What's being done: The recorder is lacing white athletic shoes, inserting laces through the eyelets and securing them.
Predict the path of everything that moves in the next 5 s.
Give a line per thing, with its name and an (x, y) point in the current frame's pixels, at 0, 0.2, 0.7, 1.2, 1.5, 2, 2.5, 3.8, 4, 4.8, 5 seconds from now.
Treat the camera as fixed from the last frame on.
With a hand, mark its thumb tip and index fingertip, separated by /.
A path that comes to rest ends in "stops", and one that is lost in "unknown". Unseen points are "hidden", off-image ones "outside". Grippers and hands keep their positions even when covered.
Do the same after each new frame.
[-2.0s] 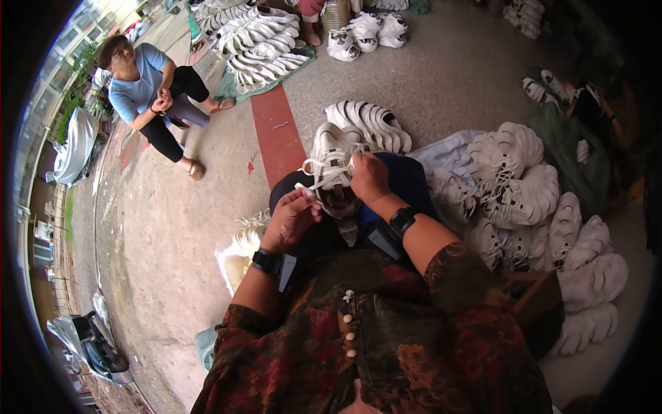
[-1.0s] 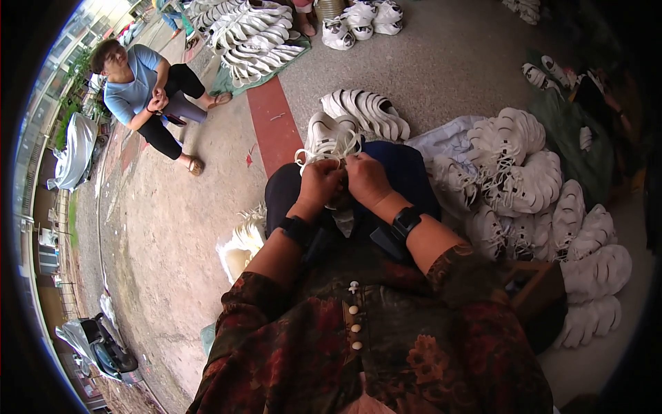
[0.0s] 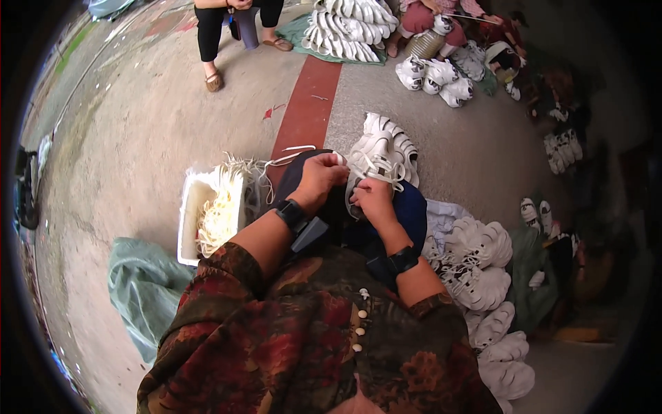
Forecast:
white athletic shoe upper: (368, 174) (370, 172) (382, 162) (378, 165) (375, 167) (376, 167) (382, 171) hidden hidden hidden hidden
white athletic shoe upper: hidden hidden hidden hidden hidden (438, 178) (458, 181) (381, 162) (380, 164) (372, 174) (372, 174)
left hand: (343, 164)/(341, 162) (354, 173)/(354, 168) (364, 175)/(358, 171) (364, 182)/(360, 178) (351, 176)/(350, 158) (363, 209)/(367, 199) (360, 187)/(362, 183) (377, 172)/(374, 155) (370, 173)/(369, 155) (236, 212)/(234, 201) (238, 204)/(234, 194)
right hand: (355, 191)/(354, 191) (362, 187)/(361, 184) (368, 184)/(366, 178) (364, 189)/(364, 190) (361, 209)/(361, 203) (442, 196)/(453, 183) (457, 198)/(469, 187) (373, 182)/(389, 169) (372, 189)/(388, 173) (425, 201)/(431, 195) (426, 201)/(431, 194)

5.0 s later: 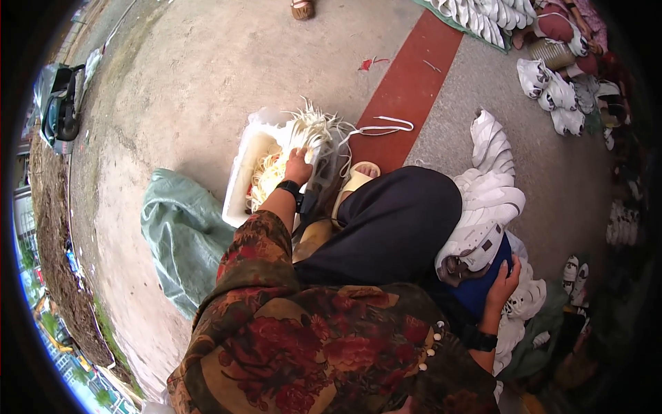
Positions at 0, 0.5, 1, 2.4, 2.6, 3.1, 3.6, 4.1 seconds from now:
white athletic shoe upper: (476, 240) (476, 240) (476, 240) (476, 240) (476, 240) (470, 226) (463, 222) (465, 220)
white shoelace: hidden hidden (377, 180) (436, 235) (477, 247) (480, 209) stops
left hand: (307, 165)/(305, 151) (296, 160)/(296, 158) (393, 216)/(394, 215) (382, 196)/(383, 187) (473, 254)/(478, 241) (474, 210)/(472, 206) (476, 205)/(475, 200) (478, 205)/(479, 203)
right hand: (506, 263)/(513, 256) (504, 264)/(512, 257) (488, 261)/(509, 243) (473, 266)/(469, 266) (474, 258)/(472, 256) (484, 219)/(492, 224) (476, 208)/(482, 211) (481, 209)/(491, 209)

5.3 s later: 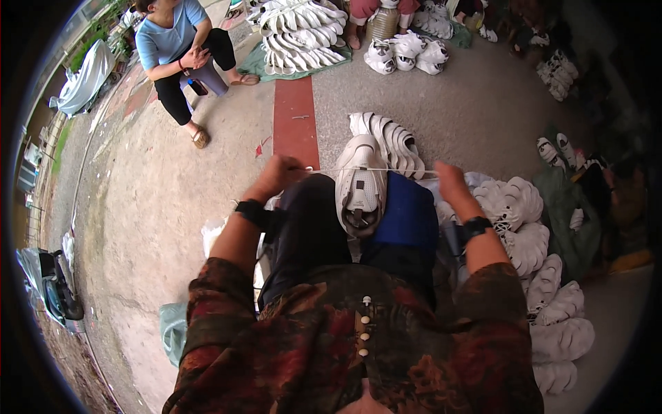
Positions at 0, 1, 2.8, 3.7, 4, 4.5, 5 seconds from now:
white shoelace: (364, 169) (366, 167) (370, 166) (353, 172) (345, 171) (355, 167) (357, 168)
left hand: (304, 173)/(302, 172) (177, 249)/(175, 252) (367, 172)/(364, 171) (352, 203)/(349, 206) (331, 172)/(332, 174) (353, 164)/(350, 161) (352, 166)/(352, 164)
right hand: (438, 174)/(436, 172) (554, 240)/(554, 239) (370, 176)/(373, 173) (369, 174)/(369, 174) (357, 181)/(360, 177) (362, 182)/(361, 167) (361, 183)/(361, 168)

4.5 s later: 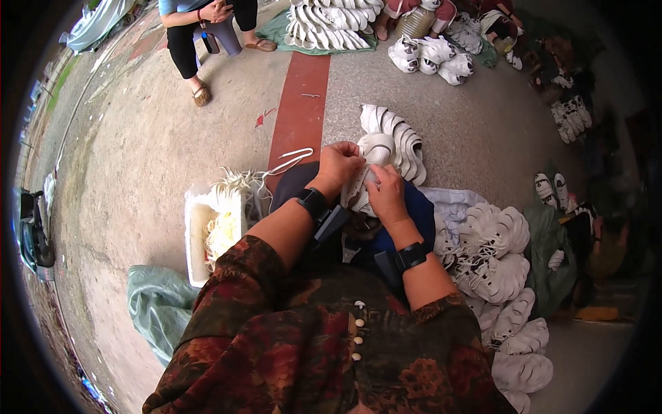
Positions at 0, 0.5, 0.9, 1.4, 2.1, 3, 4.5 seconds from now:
white shoelace: (364, 164) (366, 165) (365, 165) (364, 167) (362, 172) (384, 178) (366, 177)
left hand: (362, 160)/(360, 157) (361, 162)/(361, 159) (360, 162)/(358, 159) (364, 175)/(356, 171) (351, 173)/(350, 170) (365, 213)/(367, 211) (368, 186)/(368, 181)
right hand: (368, 180)/(371, 166) (367, 182)/(371, 166) (367, 179)/(370, 165) (366, 174)/(367, 171) (372, 187)/(373, 191) (387, 184)/(388, 167) (372, 189)/(370, 195)

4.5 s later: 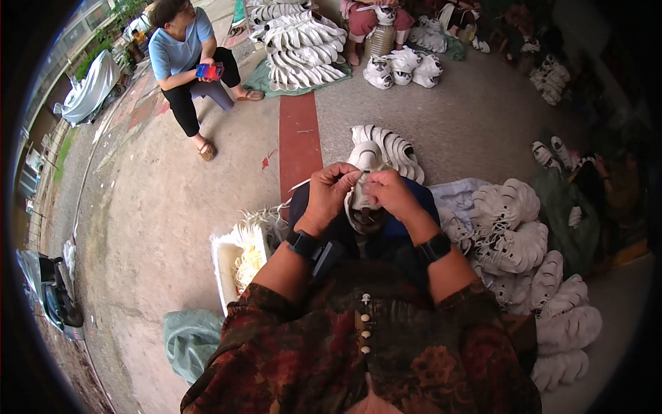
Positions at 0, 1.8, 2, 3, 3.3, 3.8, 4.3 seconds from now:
white shoelace: (360, 175) (422, 138) (380, 196) (371, 196) (371, 200) (366, 205) (365, 211)
left hand: (363, 180)/(362, 177) (351, 161)/(352, 151) (384, 195)/(383, 190) (371, 215)/(380, 209) (382, 210)/(378, 209) (386, 240)/(374, 239) (388, 241)/(376, 240)
right hand: (368, 185)/(368, 190) (548, 69)/(514, 79) (412, 125)/(396, 135) (376, 172)/(378, 180) (367, 169)/(373, 176) (355, 173)/(367, 175) (360, 174)/(371, 174)

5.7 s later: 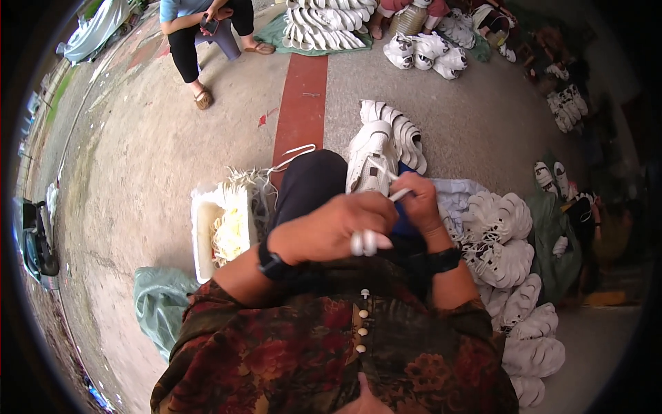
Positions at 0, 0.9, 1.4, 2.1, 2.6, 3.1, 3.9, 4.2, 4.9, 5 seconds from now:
white shoelace: (385, 181) (361, 169) (373, 159) (376, 162) (369, 159) (376, 165) (374, 158) (372, 161) (366, 157) (367, 157)
left hand: (383, 245)/(372, 239) (328, 167)/(336, 155) (342, 161)/(341, 159) (218, 214)/(218, 216) (206, 245)/(205, 247) (263, 190)/(258, 202) (355, 162)/(353, 164) (349, 166)/(344, 166) (350, 165)/(345, 167) (362, 167)/(359, 170)
right hand: (401, 191)/(400, 182) (393, 184)/(391, 170) (397, 170)/(396, 169) (475, 249)/(474, 250) (464, 289)/(463, 291) (434, 230)/(438, 235) (388, 158)/(391, 163) (386, 161)/(389, 165) (376, 158)/(380, 158) (377, 158)/(379, 158)

